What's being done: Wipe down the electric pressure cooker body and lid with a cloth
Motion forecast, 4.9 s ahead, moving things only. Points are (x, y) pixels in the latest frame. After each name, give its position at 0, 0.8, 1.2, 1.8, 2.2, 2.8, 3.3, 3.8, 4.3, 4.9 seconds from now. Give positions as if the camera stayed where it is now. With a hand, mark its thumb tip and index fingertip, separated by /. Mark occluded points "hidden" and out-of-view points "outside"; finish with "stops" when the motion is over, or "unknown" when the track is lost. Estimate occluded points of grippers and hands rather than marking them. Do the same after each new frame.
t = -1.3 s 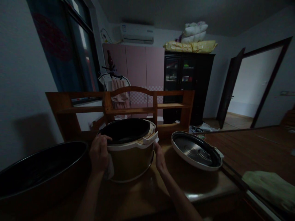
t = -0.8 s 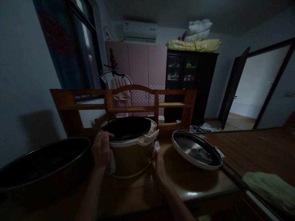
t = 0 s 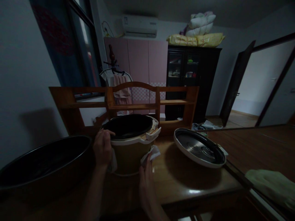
white wiping cloth: (152, 154) (157, 139) (152, 148) (154, 146) (153, 145) (154, 143) (154, 143) (155, 144) stops
right hand: (143, 167)/(150, 154) (151, 151)/(154, 139) (144, 165)/(149, 150) (147, 158)/(153, 144) (148, 156)/(153, 142) (147, 155)/(154, 141) (148, 154)/(155, 141) (150, 154)/(155, 143) unknown

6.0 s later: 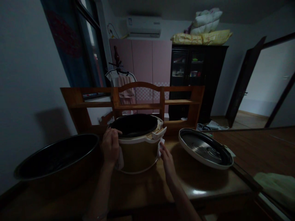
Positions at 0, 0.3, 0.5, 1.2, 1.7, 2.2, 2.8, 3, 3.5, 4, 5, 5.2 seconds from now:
white wiping cloth: (161, 147) (160, 145) (162, 140) (160, 142) (160, 140) (162, 138) (162, 138) (163, 137) (163, 141) (162, 143) (158, 145) (161, 139)
right hand: (161, 148)/(160, 142) (160, 145)/(161, 139) (160, 142)/(161, 136) (157, 146)/(162, 139) (157, 145)/(161, 137) (158, 141)/(162, 135) (158, 141)/(161, 135) (159, 141)/(162, 135) (165, 144)/(164, 138) (166, 143)/(163, 137) (155, 150)/(159, 141) (156, 146)/(161, 138)

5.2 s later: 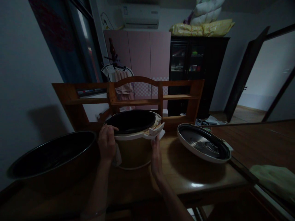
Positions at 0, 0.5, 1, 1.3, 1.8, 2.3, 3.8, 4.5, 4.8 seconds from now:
white wiping cloth: (159, 135) (156, 141) (162, 143) (169, 145) (171, 146) (169, 147) (170, 146) (167, 146) (167, 145)
right hand: (154, 142)/(159, 134) (151, 148)/(157, 138) (167, 146)/(164, 138) (181, 145)/(171, 137) (169, 146)/(170, 141) (172, 147)/(176, 140) (169, 145)/(169, 141) (166, 146)/(167, 145) (169, 146)/(167, 144)

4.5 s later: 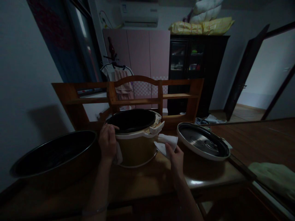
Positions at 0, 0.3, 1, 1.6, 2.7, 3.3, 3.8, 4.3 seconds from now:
white wiping cloth: (166, 144) (167, 143) (166, 133) (160, 137) (159, 139) (159, 138) (159, 137) (157, 136)
right hand: (166, 144)/(167, 143) (169, 144)/(166, 142) (165, 141)/(163, 134) (155, 145)/(157, 138) (160, 143)/(167, 134) (159, 142)/(161, 134) (155, 143)/(159, 135) (153, 141)/(158, 132)

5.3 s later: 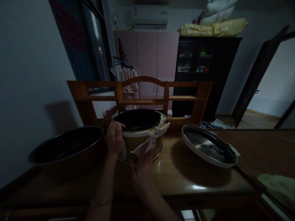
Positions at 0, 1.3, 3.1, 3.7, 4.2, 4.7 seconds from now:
white wiping cloth: (144, 147) (156, 141) hidden (134, 165) (158, 155) (147, 162)
right hand: (132, 161)/(145, 144) (141, 150)/(158, 134) unknown

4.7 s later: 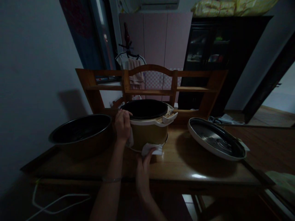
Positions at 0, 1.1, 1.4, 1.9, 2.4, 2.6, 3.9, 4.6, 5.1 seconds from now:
white wiping cloth: (153, 149) (166, 144) (162, 146) (148, 151) (134, 154) (140, 155) (187, 146) stops
left hand: (126, 113)/(132, 117) (127, 112)/(132, 117) (127, 113)/(132, 117) (126, 113)/(132, 117) (127, 113)/(132, 117) (126, 113)/(132, 117) (160, 148)/(153, 155) (156, 150)/(152, 154) (158, 151)/(153, 151)
right hand: (140, 153)/(154, 148) (156, 147)/(167, 141) (151, 150)/(163, 144) (135, 162)/(149, 150) (124, 165)/(137, 152) (131, 168)/(142, 154) (186, 156)/(189, 144) (188, 155)/(189, 144) (187, 155)/(187, 145)

